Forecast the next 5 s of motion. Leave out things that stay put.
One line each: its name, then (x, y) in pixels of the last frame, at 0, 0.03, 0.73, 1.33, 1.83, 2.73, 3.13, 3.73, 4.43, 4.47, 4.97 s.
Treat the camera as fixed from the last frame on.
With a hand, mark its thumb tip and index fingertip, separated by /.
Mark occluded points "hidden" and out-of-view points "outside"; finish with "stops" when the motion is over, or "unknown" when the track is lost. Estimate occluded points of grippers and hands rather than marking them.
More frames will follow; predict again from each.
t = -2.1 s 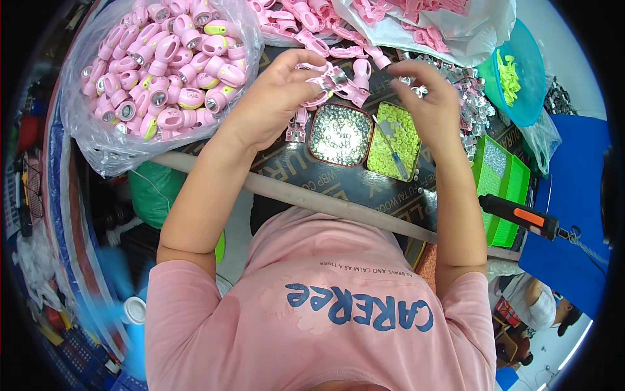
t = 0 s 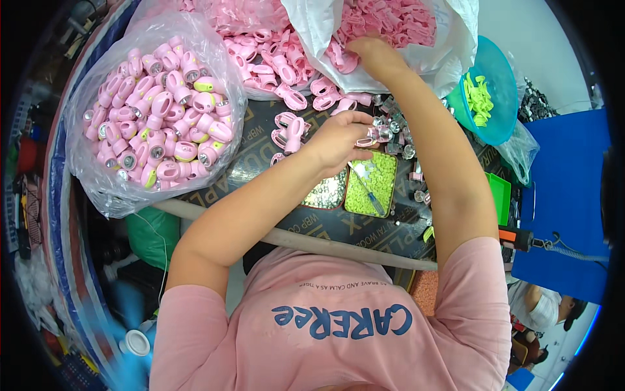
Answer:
pink flashlight half-shell with LED module: (373, 135) (371, 132) (338, 132) (342, 163) (348, 160) (350, 160) (357, 162) (361, 170) (369, 168) (369, 168) (359, 172)
pink flashlight cover shell: hidden hidden (366, 106) (343, 154) (348, 151) (351, 149) (358, 151) (362, 159) (370, 157) (370, 157) (361, 162)
left hand: (368, 128)/(370, 121) (370, 125)/(371, 119) (316, 95)/(342, 116) (322, 115)/(349, 136) (333, 131)/(352, 132) (340, 159)/(348, 129) (330, 156)/(342, 128) (323, 167)/(334, 154) (319, 197)/(320, 194) (319, 197)/(320, 194) (311, 159)/(314, 155)
right hand: (358, 52)/(348, 43) (359, 52)/(347, 43) (369, 124)/(366, 99) (353, 172)/(347, 142) (355, 171)/(358, 144) (356, 177)/(362, 143) (359, 172)/(366, 142) (362, 179)/(367, 148) (371, 177)/(377, 148) (371, 177)/(377, 148) (363, 180)/(370, 151)

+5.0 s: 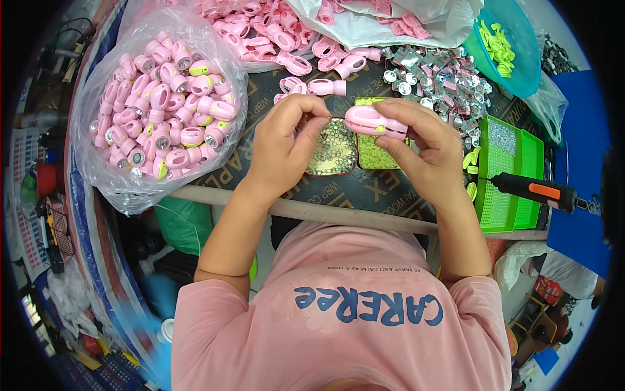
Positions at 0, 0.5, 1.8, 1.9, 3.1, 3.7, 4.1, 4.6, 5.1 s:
pink flashlight half-shell with LED module: (375, 131) (362, 131) (367, 128) (369, 128) (389, 165) (380, 151) (381, 142) (404, 147) (404, 152)
pink flashlight cover shell: (375, 119) (363, 119) (367, 115) (369, 114) (388, 154) (382, 142) hidden hidden hidden
yellow-green battery cover: hidden hidden hidden hidden hidden hidden hidden (434, 193) (413, 172)
left hand: (320, 122)/(323, 117) (320, 124)/(319, 115) (321, 123)/(316, 110) (320, 122)/(316, 108) (362, 141)/(367, 116) (401, 100)/(409, 109) (374, 93)/(405, 118) (401, 111)/(419, 130) (410, 120)/(422, 133)
right hand: (380, 139)/(383, 106) (368, 140)/(370, 105) (369, 134)/(374, 102) (371, 133)/(376, 101) (365, 174)/(392, 153) (391, 119)/(389, 101) (452, 203)/(447, 192) (429, 202)/(431, 177) (424, 172)/(421, 164)

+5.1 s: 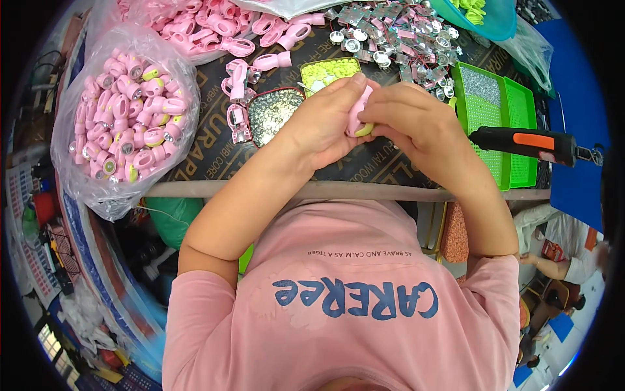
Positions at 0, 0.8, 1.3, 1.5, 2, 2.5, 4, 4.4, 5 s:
pink flashlight half-shell with LED module: (359, 111) (354, 111) (365, 90) (374, 112) (383, 125) (422, 153) (415, 148) (416, 147) (424, 171)
pink flashlight cover shell: hidden hidden (360, 95) (372, 118) (381, 131) (422, 158) (414, 152) (415, 151) (423, 168)
yellow-green battery cover: (364, 129) (360, 124) (381, 103) (387, 104) (401, 124) hidden (426, 146) (426, 145) (429, 175)
black and orange electric screwdriver: (524, 143) (524, 143) (524, 143) (524, 143) (524, 141) (535, 134) (520, 175) (507, 188) (566, 171)
left hand: (359, 76)/(376, 87) (350, 77)/(374, 87) (333, 68)/(353, 58) (370, 136)/(382, 96) (374, 144)/(382, 101) (412, 164)/(431, 148) (410, 161)/(421, 137) (410, 160)/(421, 137) (410, 186)/(430, 186)
right hand: (379, 128)/(371, 118) (373, 121)/(364, 109) (372, 117)/(379, 94) (391, 131)/(392, 102) (539, 155)/(566, 143) (516, 110)/(528, 114) (489, 151)/(500, 149) (479, 157)/(499, 159) (562, 146)/(563, 154)

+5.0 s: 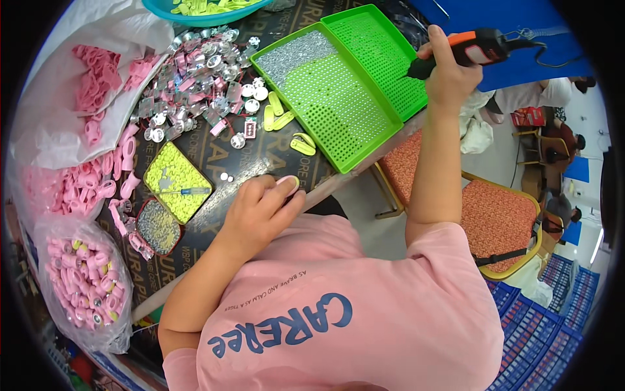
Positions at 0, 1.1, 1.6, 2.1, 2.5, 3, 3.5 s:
pink flashlight half-shell with LED module: (287, 184) (288, 202) stops
pink flashlight cover shell: (284, 182) (281, 205) (287, 202) stops
yellow-green battery cover: (295, 183) (294, 200) stops
black and orange electric screwdriver: (459, 51) (448, 24) (329, 137) (318, 154) (315, 166) (310, 156) (302, 159)
left hand: (286, 206)/(299, 195) (289, 228)/(295, 219) (294, 221)/(304, 202) stops
right hand: (430, 31)/(438, 38) (422, 4)/(427, 14) (310, 146)/(315, 132) (286, 168)/(305, 144) (296, 180)/(311, 155) (282, 174)/(301, 147) (276, 179)/(296, 149)

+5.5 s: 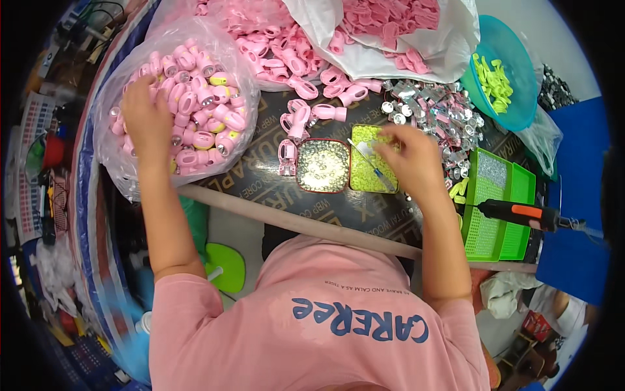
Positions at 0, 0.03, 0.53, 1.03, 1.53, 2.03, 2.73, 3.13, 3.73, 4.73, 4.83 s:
pink flashlight half-shell with LED module: (299, 117) (299, 117) (312, 114) (343, 131) (332, 144) (334, 143) (345, 147) (343, 147) (351, 160) (340, 140) (338, 139)
left hand: (163, 92)/(154, 77) (180, 88)/(171, 71) (304, 121)/(297, 97) (342, 143)/(333, 114) (328, 127)/(339, 115) (330, 137)/(340, 125) (340, 139)/(348, 129) (338, 137)/(348, 130) (354, 143)/(368, 145) (331, 128)/(347, 125) (326, 127)/(344, 125)
right hand: (376, 152)/(381, 138) (371, 139)/(375, 127) (337, 114)/(334, 99) (352, 133)/(353, 120) (375, 172)/(376, 166) (370, 167)/(367, 163) (376, 174)/(364, 164) (377, 180)/(363, 169) (367, 169)/(367, 161) (409, 122)/(409, 109) (398, 119)/(398, 105)

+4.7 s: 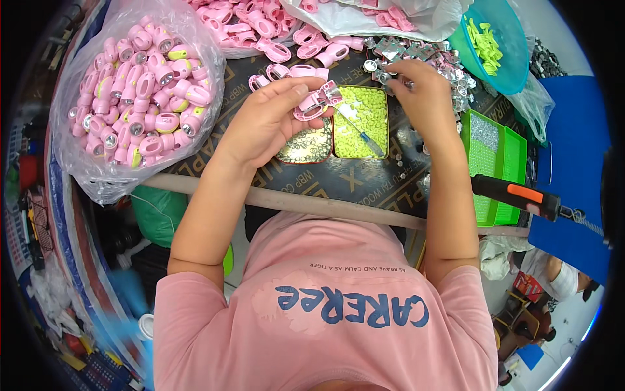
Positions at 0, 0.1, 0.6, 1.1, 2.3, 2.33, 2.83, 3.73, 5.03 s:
pink flashlight half-shell with LED module: (316, 102) (314, 101) (291, 105) (288, 113) (302, 112) (302, 111) (306, 107) (299, 112) (325, 124)
left hand: (305, 88)/(324, 85) (299, 89)/(320, 85) (273, 102)/(292, 92) (269, 108)/(290, 98) (284, 106)/(306, 97) (285, 105)/(306, 96) (288, 102)/(309, 93) (279, 106)/(300, 96) (306, 120)/(335, 105)
right hand: (393, 79)/(392, 65) (380, 76)/(379, 61) (341, 54)/(336, 47) (332, 62)/(344, 49) outside (362, 1)/outside (348, 38)/(352, 20) outside (343, 128)/(338, 97)

